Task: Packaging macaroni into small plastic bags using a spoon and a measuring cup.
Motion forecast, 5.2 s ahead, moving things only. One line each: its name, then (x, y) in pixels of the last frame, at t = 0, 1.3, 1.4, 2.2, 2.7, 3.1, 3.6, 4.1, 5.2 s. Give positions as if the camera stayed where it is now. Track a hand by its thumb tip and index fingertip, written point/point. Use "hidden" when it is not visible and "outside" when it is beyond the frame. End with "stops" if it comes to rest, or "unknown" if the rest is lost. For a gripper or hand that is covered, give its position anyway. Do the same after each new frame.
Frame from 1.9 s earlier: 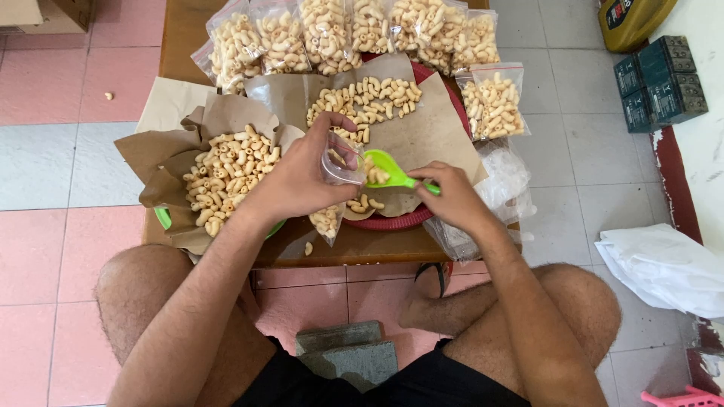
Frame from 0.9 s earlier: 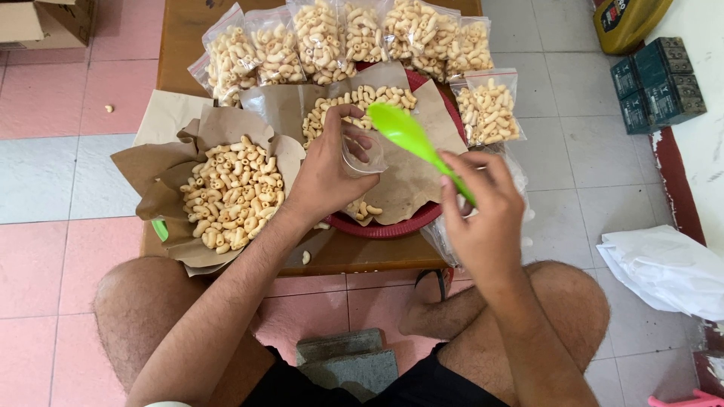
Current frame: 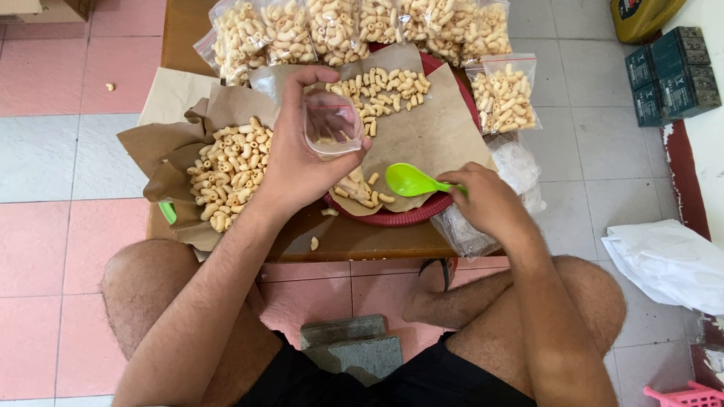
green plastic spoon: (421, 183) (461, 142) (454, 145) (396, 161) (401, 145) (401, 96) (446, 100) (422, 151) (467, 138)
small zip bag of macaroni: (337, 138) (385, 155) (391, 154) (348, 111) (335, 113) (374, 154) (366, 149) (370, 153) (367, 140)
left hand: (368, 143)/(335, 82) (391, 172)/(382, 114) (394, 172)/(386, 114) (374, 114)/(339, 56) (369, 120)/(328, 57) (390, 174)/(378, 114) (380, 166)/(367, 108) (385, 169)/(376, 111) (377, 156)/(363, 99)
right hand: (452, 190)/(437, 178) (493, 172)/(478, 147) (488, 177)/(473, 150) (422, 189)/(404, 160) (434, 175)/(414, 148) (429, 122)/(413, 102) (473, 129)/(458, 110) (462, 159)/(431, 150) (500, 163)/(480, 146)

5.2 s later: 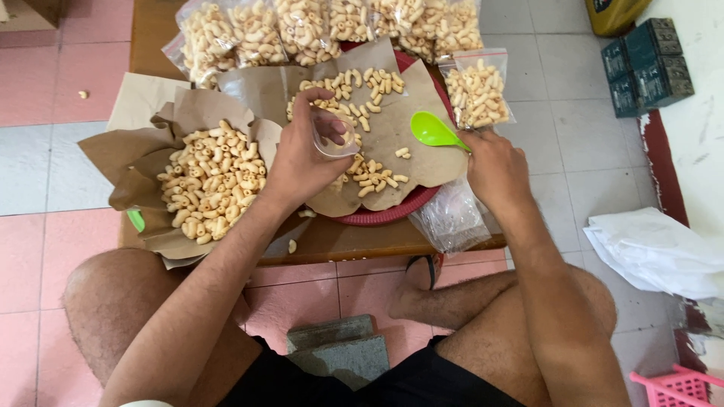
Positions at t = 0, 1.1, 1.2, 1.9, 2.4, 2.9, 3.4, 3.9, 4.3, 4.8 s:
green plastic spoon: (441, 133) (393, 183) (392, 183) (430, 130) (437, 115) (378, 177) (378, 178) (418, 127) (400, 126) (436, 86)
small zip bag of macaroni: (336, 138) (348, 153) (348, 153) (352, 157) (341, 144) (333, 139) (333, 138) (342, 142) (351, 151) (343, 154)
left hand: (347, 154)/(328, 97) (358, 168)/(345, 111) (356, 169)/(345, 112) (365, 175)/(348, 114) (357, 159)/(333, 94) (353, 152)/(329, 93) (354, 151)/(330, 90) (355, 159)/(335, 96) (363, 168)/(346, 102) (358, 167)/(339, 103)
right hand: (475, 157)/(454, 140) (414, 173)/(405, 174) (412, 172)/(403, 172) (470, 136)/(449, 117) (471, 125)/(463, 115) (390, 172)/(387, 166) (396, 170)/(388, 167) (450, 129)/(440, 126) (441, 134)/(430, 128) (457, 93)/(453, 88)

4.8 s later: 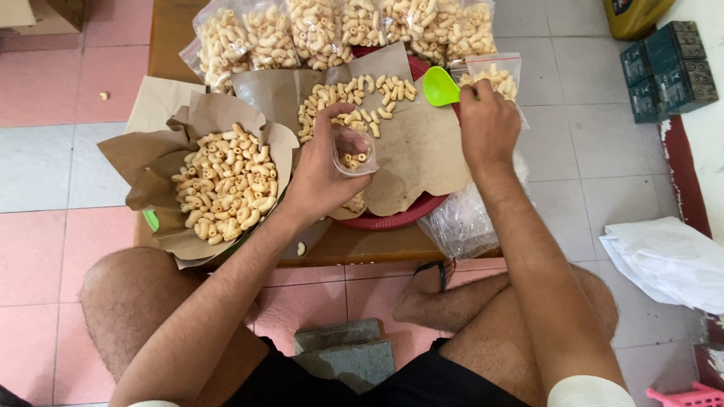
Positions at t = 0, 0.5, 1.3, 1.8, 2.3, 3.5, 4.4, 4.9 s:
green plastic spoon: (449, 90) (398, 104) (403, 114) (441, 123) (401, 141) (441, 151) (444, 176) (444, 176)
small zip bag of macaroni: (354, 158) (347, 150) (352, 151) (350, 151) (341, 151) (356, 155) (374, 147) (376, 162)
left hand: (369, 172)/(351, 108) (360, 161)/(342, 99) (363, 161)/(334, 98) (373, 160)/(336, 86) (362, 145)/(320, 81) (378, 155)/(348, 91) (377, 155)/(370, 136) (376, 157)/(372, 145)
right hand: (470, 98)/(467, 93) (418, 105)/(415, 104) (445, 118)/(440, 110) (475, 130)/(476, 120) (425, 153)/(417, 143) (468, 168)/(464, 151) (374, 180)/(371, 149) (389, 154)/(385, 144)

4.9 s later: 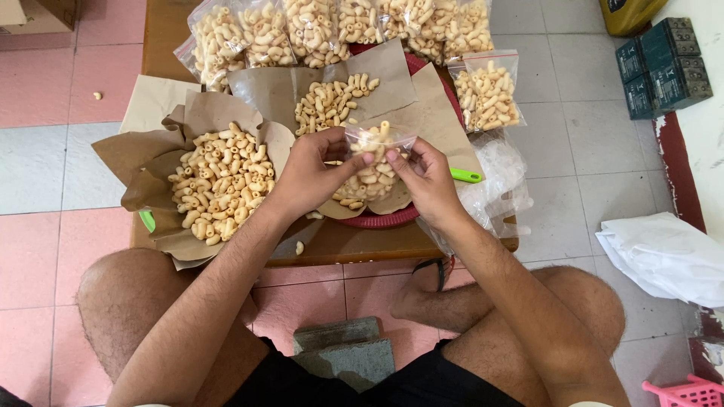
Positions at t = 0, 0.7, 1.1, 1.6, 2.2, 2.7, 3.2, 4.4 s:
small zip bag of macaroni: (374, 162) (370, 160) (370, 161) (361, 160) (356, 157) (361, 150) stops
left hand: (375, 157)/(370, 145) (368, 149)/(364, 141) (367, 151)/(366, 141) (360, 140)/(357, 138) (349, 132)/(350, 129) (349, 127)/(349, 129) (341, 121)/(344, 125) (356, 135)/(359, 134)
right hand: (387, 154)/(383, 143) (369, 161)/(371, 140) (367, 144)/(367, 149) (356, 138)/(360, 141) (361, 134)/(360, 127) (377, 122)/(370, 116) (377, 116)/(372, 113) (362, 137)/(364, 136)

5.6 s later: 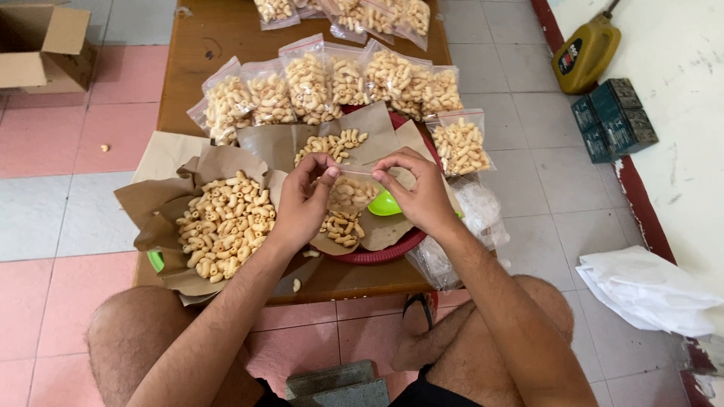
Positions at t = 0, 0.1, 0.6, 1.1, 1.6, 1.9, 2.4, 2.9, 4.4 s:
small zip bag of macaroni: (353, 191) (353, 189) (360, 183) (356, 197) (361, 196) (361, 193) (359, 197) (360, 188) (351, 71)
left hand: (335, 168)/(338, 169) (335, 168)/(336, 166) (345, 178)/(331, 158) (346, 176)/(346, 176) (347, 181)/(344, 181) (347, 181)/(347, 179) (346, 183)/(346, 183) (335, 172)/(332, 167) (108, 136)/(101, 137)
right hand: (375, 175)/(375, 171) (376, 173)/(377, 168) (376, 165)/(378, 164) (362, 187)/(364, 170) (366, 184)/(364, 172) (372, 177)/(373, 171) (369, 185)/(368, 175) (374, 176)/(377, 165) (376, 96)/(382, 96)

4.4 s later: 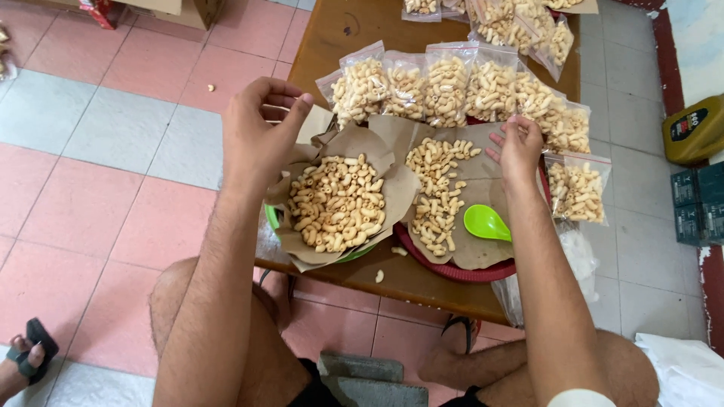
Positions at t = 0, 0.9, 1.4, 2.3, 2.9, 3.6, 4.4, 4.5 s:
green plastic spoon: (493, 225) (497, 225) (498, 227) (573, 184) (513, 161) (487, 179) (530, 159) (523, 168)
green paper-lined bowl of macaroni: (336, 203) (337, 200) (328, 200) (447, 178) (449, 187) (448, 190) (446, 174) (448, 174)
left hand: (309, 96)/(299, 94) (304, 172)/(290, 179) (285, 176)/(280, 199) (436, 137)/(418, 134) (434, 148)/(418, 149) (434, 152)/(419, 150) (430, 143)/(410, 128) (433, 144)/(414, 129)
right hand: (515, 117)/(517, 118) (552, 234)/(547, 225) (536, 247)/(535, 234) (598, 228)/(596, 208) (555, 188)/(545, 172) (514, 194)/(505, 187) (567, 191)/(562, 180) (556, 197)/(551, 189)

